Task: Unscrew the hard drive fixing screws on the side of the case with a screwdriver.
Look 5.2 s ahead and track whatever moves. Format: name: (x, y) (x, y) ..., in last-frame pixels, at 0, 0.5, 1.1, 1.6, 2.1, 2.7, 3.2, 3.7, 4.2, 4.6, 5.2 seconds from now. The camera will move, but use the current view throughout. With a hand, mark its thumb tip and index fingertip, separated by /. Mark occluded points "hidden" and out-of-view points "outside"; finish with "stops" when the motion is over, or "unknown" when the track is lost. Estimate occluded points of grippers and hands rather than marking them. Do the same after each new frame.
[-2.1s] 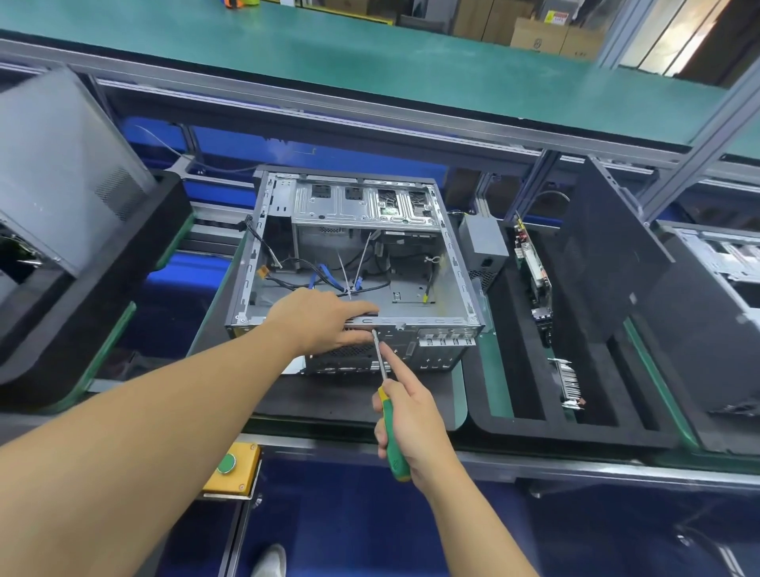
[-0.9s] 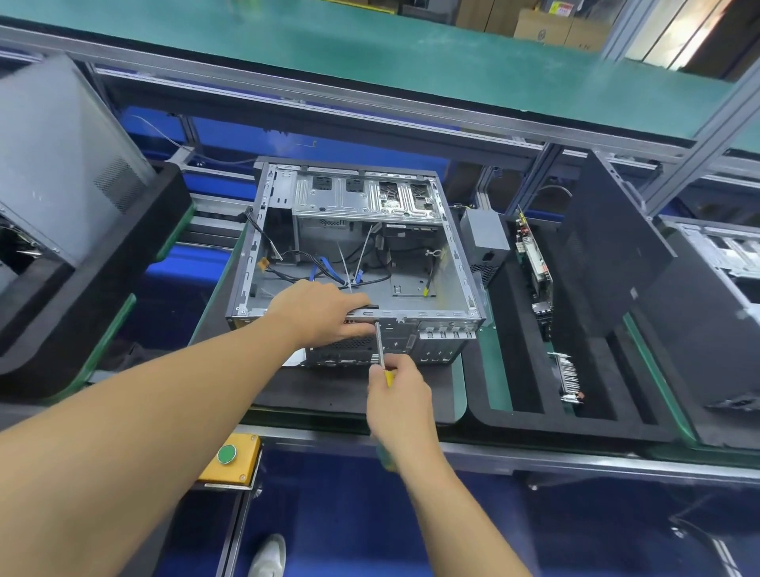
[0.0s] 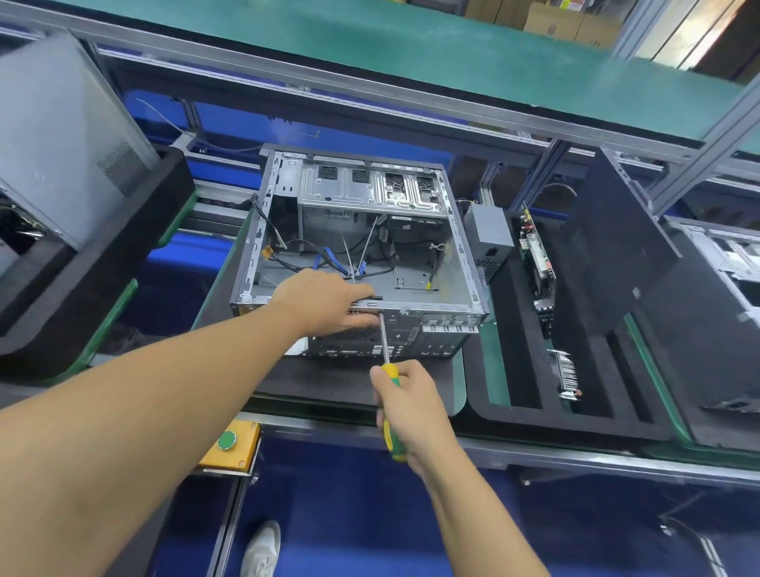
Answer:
green and yellow screwdriver: (389, 381) (391, 390) (390, 394) (390, 390) (389, 391) stops
left hand: (381, 320)/(368, 294) (380, 319)/(362, 294) (381, 318)/(362, 293) (380, 320)/(364, 294) (381, 319)/(367, 291) (381, 319)/(364, 294) (381, 319)/(361, 293) (379, 317)/(362, 294) (379, 317)/(363, 291) (378, 318)/(367, 292) (353, 313)/(381, 315)
right hand: (378, 368)/(381, 381) (371, 375)/(381, 385) (378, 369)/(371, 386) (372, 383)/(383, 387) (373, 373)/(382, 387) (381, 367)/(373, 382) (380, 371)/(378, 382) (378, 369)/(378, 383) (379, 369)/(377, 380) (372, 371)/(379, 379) (372, 366)/(376, 376)

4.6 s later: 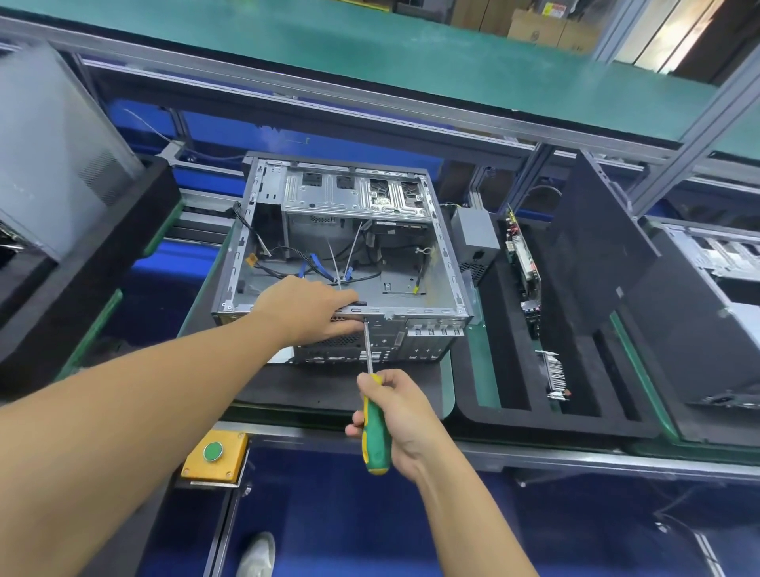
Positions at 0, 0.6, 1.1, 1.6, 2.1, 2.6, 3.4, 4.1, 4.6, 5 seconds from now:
green and yellow screwdriver: (373, 400) (373, 402) (392, 404) (423, 358) (479, 353) (522, 382) (377, 388) (312, 414) (315, 415) (305, 413)
left hand: (362, 323)/(352, 298) (338, 319)/(366, 321) (366, 319)/(366, 311) (403, 329)/(419, 325) (379, 297)/(404, 251) (358, 313)/(335, 316) (297, 334)/(292, 326) (296, 330)/(291, 321) stops
right hand: (357, 377)/(365, 385) (357, 372)/(361, 382) (371, 402)/(383, 394) (401, 329)/(399, 333) (456, 324)/(448, 335) (510, 368)/(507, 365) (380, 369)/(368, 358) (311, 393)/(308, 363) (312, 389)/(303, 373) (305, 389)/(273, 398)

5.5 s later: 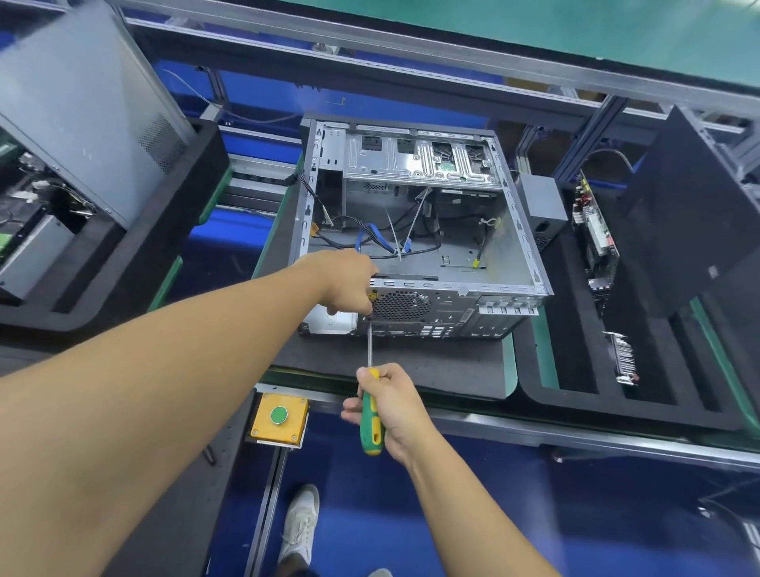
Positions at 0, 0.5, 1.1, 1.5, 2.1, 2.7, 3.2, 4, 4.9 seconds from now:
right hand: (358, 373)/(363, 379) (365, 376)/(367, 388) (370, 375)/(373, 390) (370, 380)/(368, 394) (370, 386)/(373, 398) (366, 384)/(368, 391) (370, 381)/(369, 390) (369, 382)/(352, 386) (372, 376)/(352, 381)

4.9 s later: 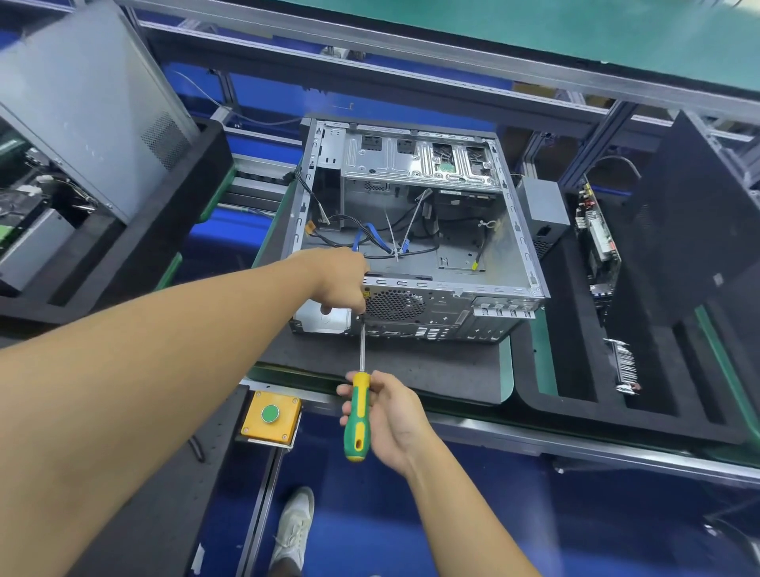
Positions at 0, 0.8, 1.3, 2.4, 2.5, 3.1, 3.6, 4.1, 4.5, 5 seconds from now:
green and yellow screwdriver: (360, 391) (362, 391) (377, 394) (515, 397) (560, 378) (555, 395) (461, 387) (423, 395) stops
left hand: (357, 305)/(345, 294) (374, 286)/(393, 246) (373, 315)/(369, 325) (488, 363)/(487, 347) (492, 326)/(496, 304) (371, 310)/(372, 284) (370, 310)/(360, 296) (368, 309)/(352, 293) stops
right hand: (364, 375)/(343, 380) (360, 375)/(352, 373) (361, 376)/(366, 371) (493, 370)/(494, 377) (537, 362)/(541, 360) (552, 378)/(542, 369) (450, 370)/(447, 346) (422, 369)/(417, 338) stops

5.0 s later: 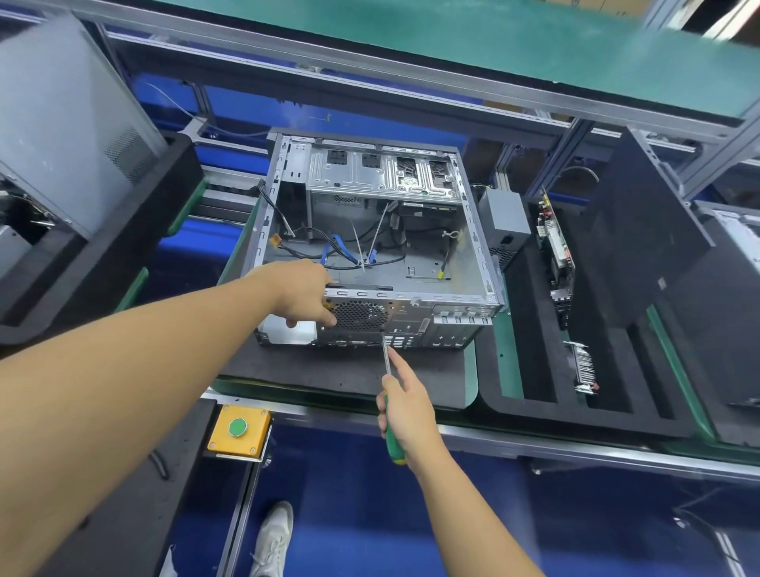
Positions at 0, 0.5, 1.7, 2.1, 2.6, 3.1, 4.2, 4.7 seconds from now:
right hand: (390, 378)/(384, 346) (382, 377)/(374, 379) (375, 387)/(380, 396) (380, 382)/(379, 395) (379, 389)/(383, 401) (386, 385)/(379, 403) (382, 392)/(394, 405) (380, 389)/(389, 404)

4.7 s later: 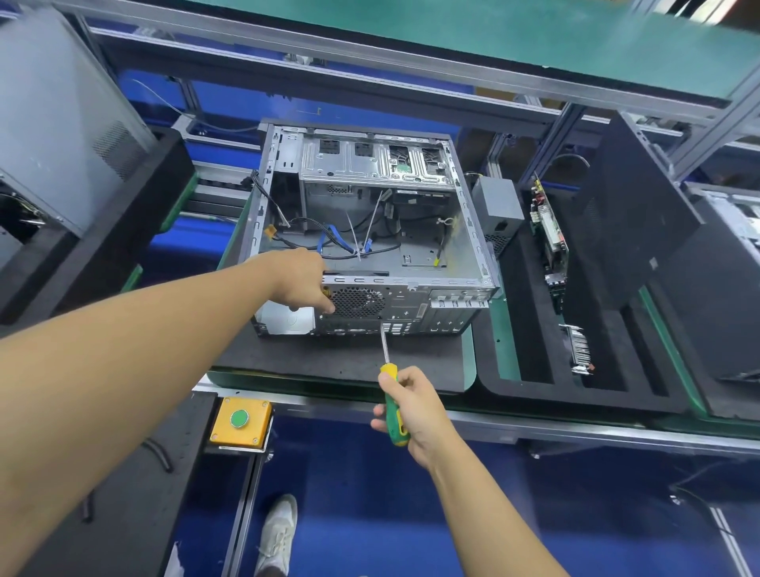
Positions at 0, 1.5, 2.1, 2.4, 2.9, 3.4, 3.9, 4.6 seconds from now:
left hand: (335, 306)/(307, 302) (332, 306)/(307, 299) (334, 312)/(325, 300) (379, 317)/(391, 286) (372, 310)/(371, 301) stops
right hand: (379, 375)/(389, 389) (374, 382)/(381, 384) (379, 382)/(386, 383) (377, 382)/(387, 383) (380, 381)/(387, 382) (380, 380)/(387, 382) (382, 381)/(390, 382) (385, 372)/(365, 388)

